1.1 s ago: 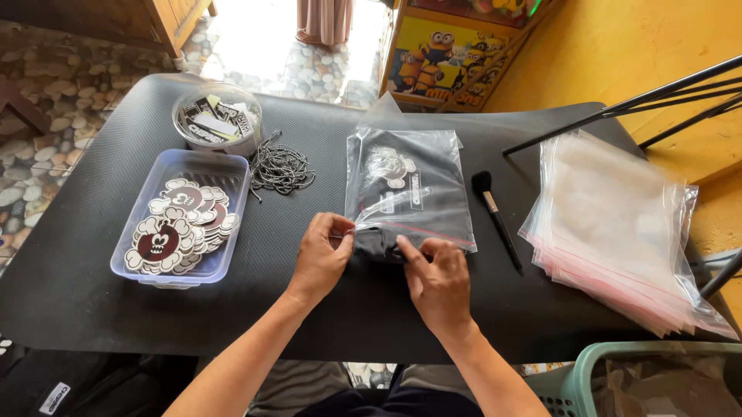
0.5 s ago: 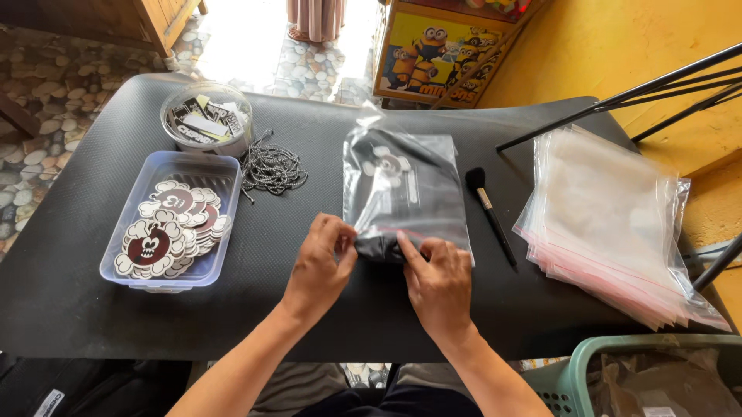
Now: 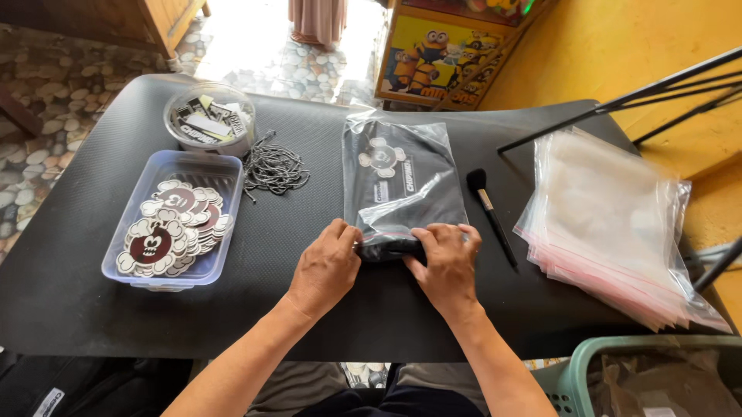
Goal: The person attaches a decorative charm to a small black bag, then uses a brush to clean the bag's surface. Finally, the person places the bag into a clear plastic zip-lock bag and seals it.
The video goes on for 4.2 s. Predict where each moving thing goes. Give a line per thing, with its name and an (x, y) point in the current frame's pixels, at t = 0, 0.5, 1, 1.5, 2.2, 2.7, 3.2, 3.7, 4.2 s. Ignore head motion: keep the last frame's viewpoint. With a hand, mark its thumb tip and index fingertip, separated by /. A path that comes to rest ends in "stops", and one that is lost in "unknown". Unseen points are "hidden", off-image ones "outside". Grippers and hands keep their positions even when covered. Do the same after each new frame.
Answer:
small black bag with cartoon tag: (399, 197) (403, 196) (408, 190) (407, 186) (410, 182) stops
left hand: (348, 251)/(355, 246) (390, 272)/(392, 240) (390, 257)/(382, 260) (382, 248)/(382, 251) (368, 242)/(370, 237) (372, 240)/(376, 239) (348, 253)/(364, 248) (375, 263)/(388, 240) (399, 247)/(406, 245)
right hand: (406, 259)/(414, 231) (435, 260)/(436, 238) (445, 258)/(447, 250) (436, 241)/(444, 234) (438, 244)/(453, 230) (434, 242)/(434, 235) (471, 261)/(461, 251) (467, 262)/(465, 247) (462, 262)/(459, 249)

